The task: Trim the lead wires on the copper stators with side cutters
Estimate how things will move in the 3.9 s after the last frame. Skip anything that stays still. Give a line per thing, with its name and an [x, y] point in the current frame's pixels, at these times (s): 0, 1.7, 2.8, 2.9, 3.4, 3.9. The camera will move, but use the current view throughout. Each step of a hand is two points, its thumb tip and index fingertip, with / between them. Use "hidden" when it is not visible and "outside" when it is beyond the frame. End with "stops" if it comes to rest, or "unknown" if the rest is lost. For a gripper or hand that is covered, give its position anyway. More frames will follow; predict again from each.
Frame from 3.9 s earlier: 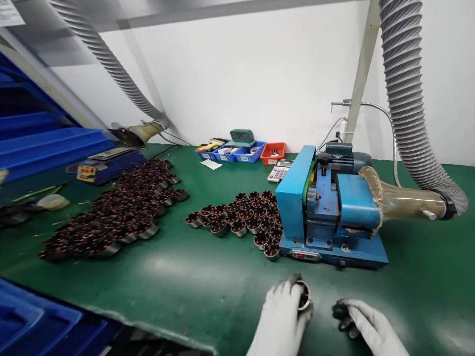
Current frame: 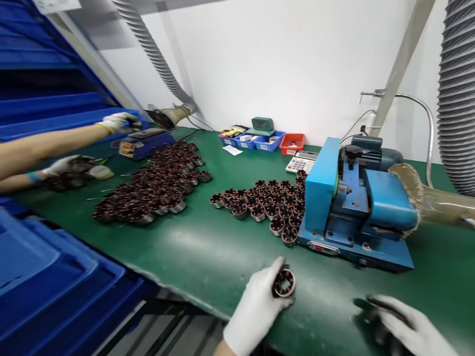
copper-wound stator: [284, 283] [388, 239] [391, 270] [397, 280] [396, 291] [397, 302]
left hand: [281, 297]/[283, 260] [387, 239]/[378, 231] [391, 268]/[380, 250] [395, 289]/[388, 257] [361, 268]/[389, 273] [378, 281]/[411, 295]
right hand: [367, 313]/[355, 299] [379, 234]/[378, 229] [379, 264]/[383, 250] [390, 281]/[391, 259] [391, 331]/[401, 277] [427, 283]/[423, 284]

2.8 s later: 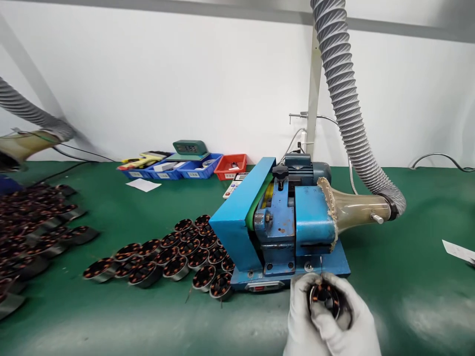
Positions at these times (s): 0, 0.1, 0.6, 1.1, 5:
copper-wound stator: [324, 300] [328, 313] [316, 340] outside hidden
yellow-handled side cutters: hidden hidden outside outside [418, 276]
left hand: [325, 296]/[315, 277] [329, 322]/[320, 286] [274, 332]/[313, 315] [290, 345]/[329, 340] unknown
right hand: [312, 299]/[318, 277] [319, 321]/[324, 286] outside/[320, 320] [334, 323]/[333, 325] [414, 285]/[422, 269]

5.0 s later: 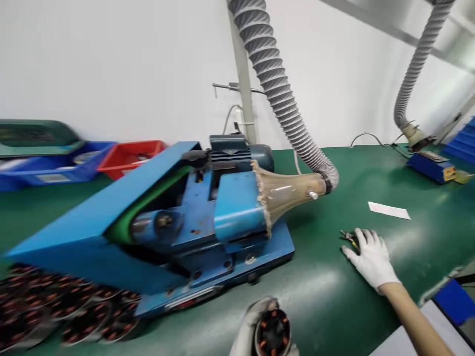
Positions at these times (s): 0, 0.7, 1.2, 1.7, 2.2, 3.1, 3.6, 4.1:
yellow-handled side cutters: [351, 239] [303, 332] outside [304, 345] [331, 278] outside outside [283, 349]
right hand: [348, 248]/[354, 233] [304, 350]/outside outside outside [321, 283]/[319, 283] outside outside outside

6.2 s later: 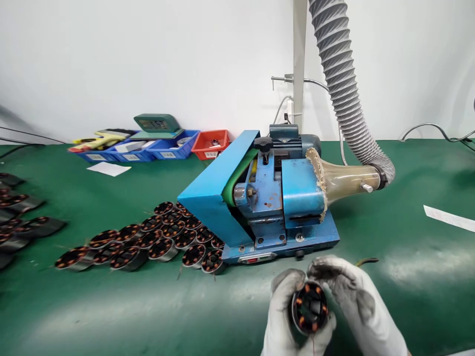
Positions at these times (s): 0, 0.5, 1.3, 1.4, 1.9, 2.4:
copper-wound stator: [310, 309] [302, 233] [300, 246] [300, 235] [300, 262] [308, 281]
left hand: [320, 309]/[293, 277] [312, 238]/[295, 232] [297, 244]/[294, 242] [302, 235]/[295, 235] [316, 270]/[294, 247] [323, 290]/[300, 257]
right hand: [339, 300]/[319, 270] [301, 236]/[304, 225] [302, 256]/[306, 242] [302, 245]/[305, 234] [308, 265]/[308, 251] [337, 260]/[334, 244]

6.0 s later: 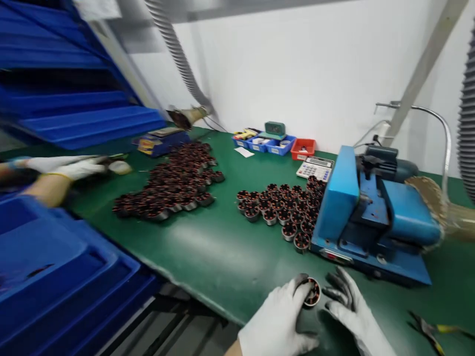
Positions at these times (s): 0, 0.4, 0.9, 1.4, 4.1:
copper-wound stator: [310, 293] [375, 313] [395, 317] [421, 321] [435, 318]
left hand: [307, 346]/[310, 287] [370, 334]/[368, 295] unknown
right hand: [338, 296]/[337, 274] [382, 308]/[373, 297] [473, 299]/[460, 301] outside/[460, 269] outside

